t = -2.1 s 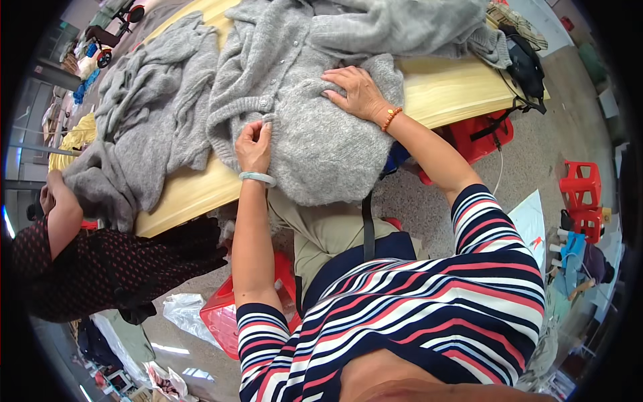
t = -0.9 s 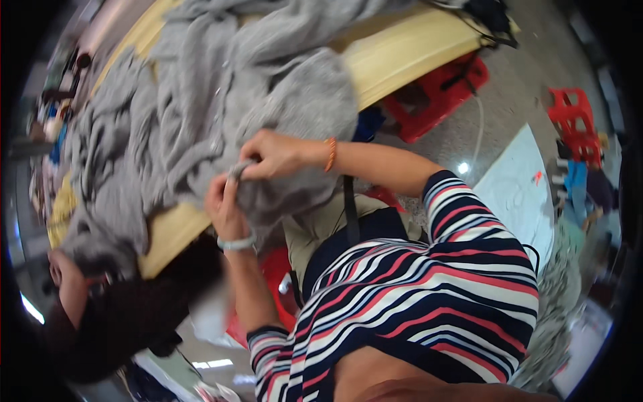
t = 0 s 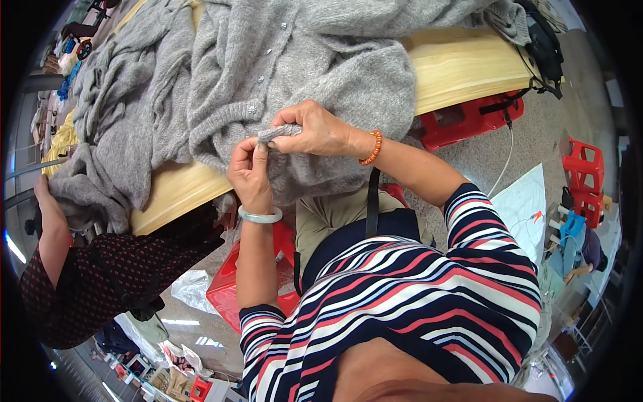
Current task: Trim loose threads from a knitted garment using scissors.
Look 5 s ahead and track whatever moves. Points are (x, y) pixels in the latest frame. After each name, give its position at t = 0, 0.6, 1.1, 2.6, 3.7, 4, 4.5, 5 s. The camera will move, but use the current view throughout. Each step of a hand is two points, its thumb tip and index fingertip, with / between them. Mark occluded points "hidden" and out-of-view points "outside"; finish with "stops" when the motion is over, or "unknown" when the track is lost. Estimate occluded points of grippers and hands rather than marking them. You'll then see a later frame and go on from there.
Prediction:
grey knitted cardigan: (286, 95) (286, 86) (285, 87) (287, 78) (273, 96) (286, 96) stops
left hand: (262, 144)/(262, 142) (265, 141)/(263, 138) (252, 135)/(253, 133) (249, 135)/(253, 132) (259, 152)/(259, 138) (259, 152)/(259, 142) (262, 143)/(264, 139) (263, 144)/(265, 140)
right hand: (281, 142)/(278, 136) (281, 131)/(278, 121) (280, 136)/(274, 124) (275, 151)/(262, 137) (276, 144)/(268, 130) (279, 150)/(275, 135) (281, 145)/(277, 131) (285, 143)/(280, 137)

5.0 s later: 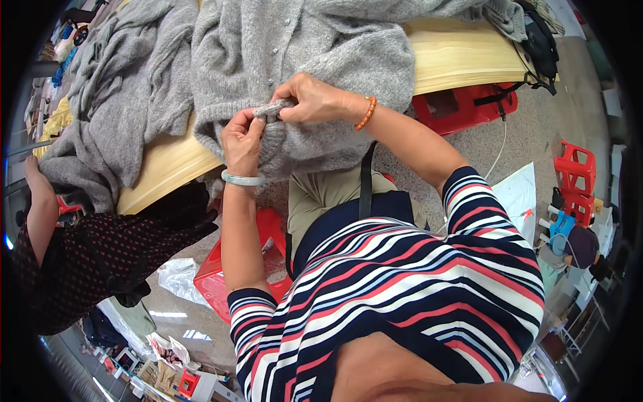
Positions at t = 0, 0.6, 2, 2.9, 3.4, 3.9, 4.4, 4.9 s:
grey knitted cardigan: (286, 68) (286, 72) (288, 52) (290, 72) (284, 72) (285, 69) (283, 77) (287, 64)
left hand: (262, 116)/(264, 112) (259, 119)/(259, 117) (263, 130)/(257, 130) (278, 141)/(273, 114) (274, 131)/(267, 119) (273, 131)/(272, 129) (275, 134)/(270, 124) (267, 95)/(267, 93)
right hand: (285, 114)/(280, 109) (276, 120)/(276, 111) (275, 126)/(274, 122) (291, 138)/(284, 124) (291, 113)/(295, 111) (279, 123)/(273, 116) (288, 128)/(286, 122) (290, 128)/(286, 123)

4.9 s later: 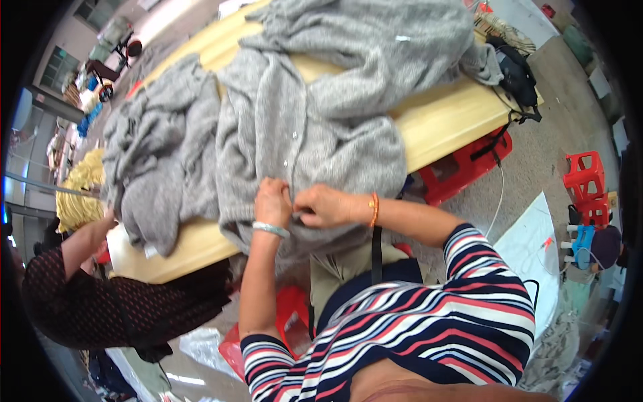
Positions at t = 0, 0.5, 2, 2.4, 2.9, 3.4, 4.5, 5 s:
grey knitted cardigan: (299, 161) (298, 150) (300, 154) (301, 164) (300, 179) (297, 170) (296, 167) (298, 158)
left hand: (285, 188)/(285, 186) (295, 200)/(291, 204) (288, 208)/(289, 204) (287, 206)/(287, 202) (272, 229)/(264, 223) (304, 217)/(304, 208) (278, 186)/(278, 183) (289, 190)/(285, 189)
right hand: (306, 217)/(302, 213) (304, 214)/(301, 206) (306, 207)/(301, 204) (306, 201)/(300, 200) (315, 209)/(312, 205) (314, 208)/(312, 206) (315, 218)/(308, 214) (315, 214)/(314, 210)

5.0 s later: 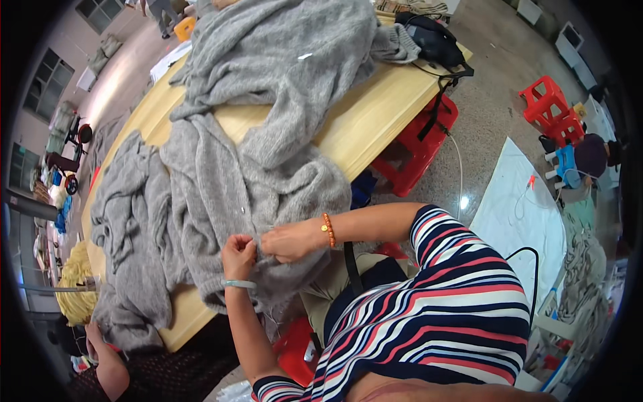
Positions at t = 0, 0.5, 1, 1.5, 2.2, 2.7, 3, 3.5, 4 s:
left hand: (252, 240)/(249, 239) (257, 236)/(255, 237) (255, 242)/(256, 243) (252, 244)/(255, 238) (257, 246)/(256, 243) (258, 247)/(258, 245) (260, 256)/(258, 256) (271, 247)/(262, 238) (270, 250)/(268, 243)
right hand: (280, 255)/(278, 251) (274, 255)/(265, 250) (270, 250)/(263, 242) (266, 244)/(258, 237) (273, 240)/(267, 238) (271, 240)/(270, 238) (272, 247)/(275, 243) (275, 240)/(271, 237) (279, 241)/(276, 237)

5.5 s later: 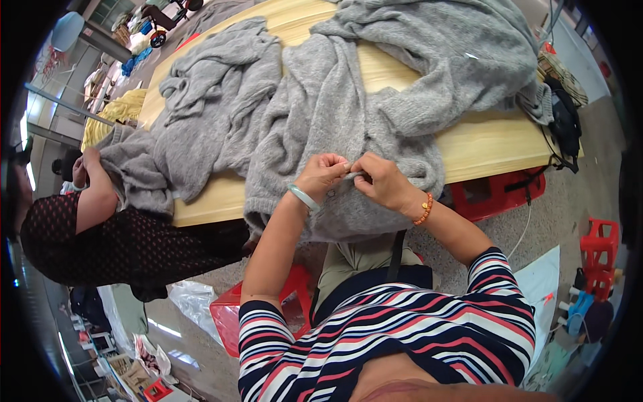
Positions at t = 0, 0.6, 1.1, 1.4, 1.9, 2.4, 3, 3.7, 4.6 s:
grey knitted cardigan: (337, 146) (337, 145) (337, 148) (340, 151) (342, 160) (331, 187) (344, 206) (394, 184) hidden
left hand: (349, 164)/(348, 168) (347, 175)/(349, 167) (342, 171)/(342, 169) (340, 171)/(340, 169) (327, 188)/(312, 171) (338, 278)/(337, 267) (318, 192)/(320, 166) (383, 224)/(386, 186) (136, 21)/(131, 11)
right hand: (359, 178)/(358, 171) (356, 174)/(354, 164) (360, 174)/(355, 170) (358, 174)/(355, 171) (362, 167)/(357, 150) (361, 200)/(330, 188) (399, 256)/(386, 148) (403, 185)/(413, 136) outside

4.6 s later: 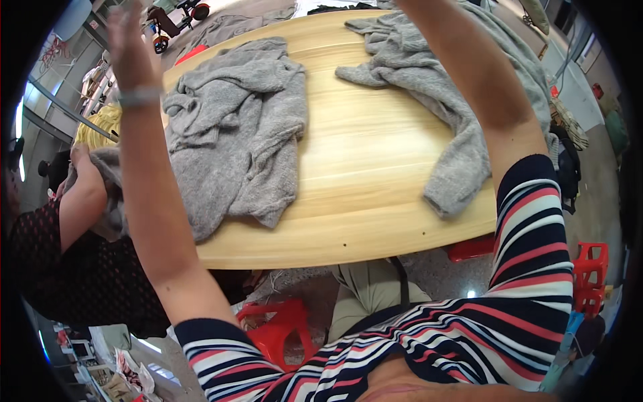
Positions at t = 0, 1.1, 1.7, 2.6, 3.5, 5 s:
grey knitted cardigan: (246, 90) (380, 61) (431, 137) (425, 201) (378, 175) (393, 210)
left hand: (160, 15)/(154, 0) (273, 192)/(261, 172) (278, 194)/(263, 172) (352, 307)/(355, 301) (304, 157)/(293, 134) (318, 265)/(308, 250)

